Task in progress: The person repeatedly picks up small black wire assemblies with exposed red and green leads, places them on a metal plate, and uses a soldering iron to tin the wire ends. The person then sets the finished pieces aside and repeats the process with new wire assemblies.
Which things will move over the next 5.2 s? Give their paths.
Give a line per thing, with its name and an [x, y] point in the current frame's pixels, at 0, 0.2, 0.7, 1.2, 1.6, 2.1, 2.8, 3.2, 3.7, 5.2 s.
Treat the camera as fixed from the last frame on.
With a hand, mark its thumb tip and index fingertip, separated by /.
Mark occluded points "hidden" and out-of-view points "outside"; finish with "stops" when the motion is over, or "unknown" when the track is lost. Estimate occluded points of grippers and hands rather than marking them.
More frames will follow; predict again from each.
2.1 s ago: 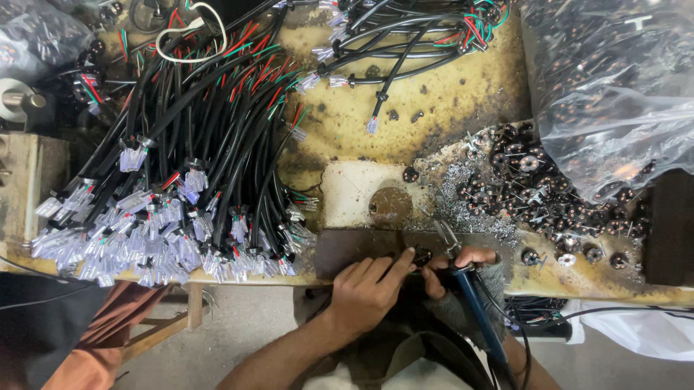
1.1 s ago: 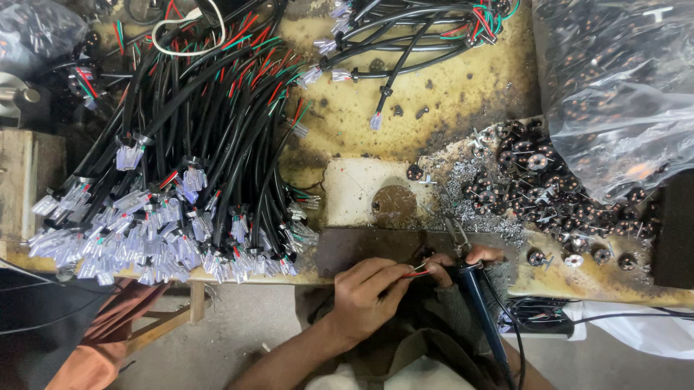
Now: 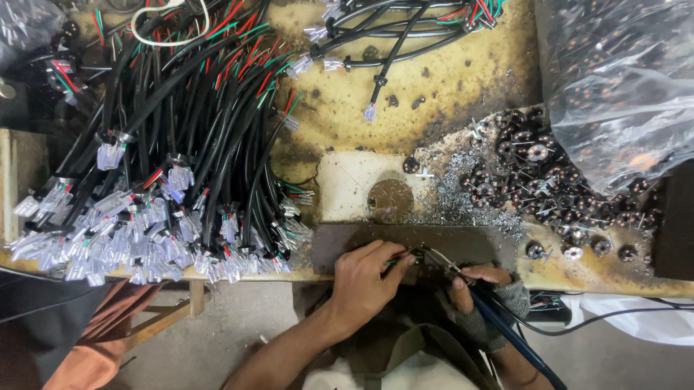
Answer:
blue soldering iron: [490, 312] [481, 323] [489, 320] [467, 326] [467, 323] [465, 326] [461, 316] [486, 317] [474, 309] [447, 297]
black wire assembly with red and green leads: [394, 259] [395, 259] [399, 259] [404, 258] [406, 257] [407, 255] [409, 257] [411, 256] [402, 257] [405, 262]
right hand: [456, 279]/[472, 269] [456, 282]/[469, 280] [466, 285]/[480, 281] [464, 286]/[474, 284] [461, 292]/[471, 290] [450, 294]/[464, 293] [448, 294]/[443, 282] [454, 285]/[449, 267] [437, 274]/[464, 267] [428, 269]/[431, 265]

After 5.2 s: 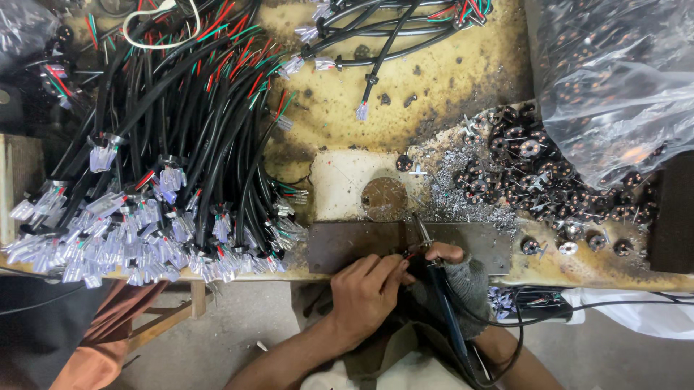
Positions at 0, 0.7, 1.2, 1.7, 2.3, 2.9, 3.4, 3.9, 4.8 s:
blue soldering iron: [445, 295] [457, 293] [464, 320] [464, 320] [466, 318] [486, 311] [461, 307] [490, 255] [496, 253]
right hand: [425, 267]/[429, 263] [427, 275]/[445, 251] [451, 282]/[452, 282] [445, 288]/[454, 284] [445, 291]/[454, 287] [452, 288]/[459, 283] [443, 273]/[456, 270] [470, 210]/[458, 213] [457, 247]/[470, 217]

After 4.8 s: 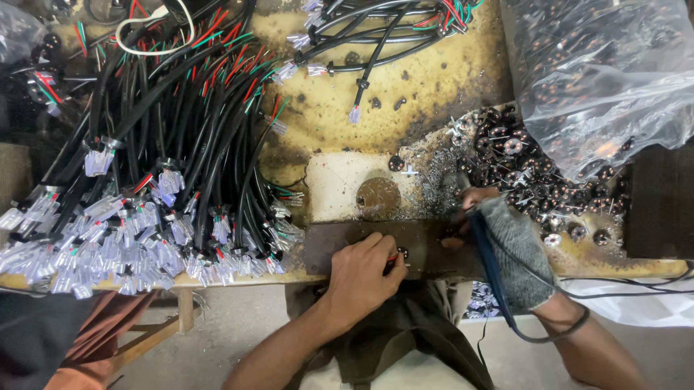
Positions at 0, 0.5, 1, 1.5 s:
blue soldering iron: [485, 249] [460, 279] [468, 279] [458, 273]
black wire assembly with red and green leads: [389, 260] [389, 263] [333, 278] [366, 21]
small round black contact disc: [401, 253] [403, 253] [371, 271] hidden
small round black contact disc: [449, 231] [426, 250] [414, 251] [413, 242]
left hand: [402, 257]/[387, 257] [400, 259]/[386, 258] [343, 284]/[327, 286] [202, 170]/[197, 166]
right hand: [447, 245]/[458, 215] [415, 253]/[444, 234] stops

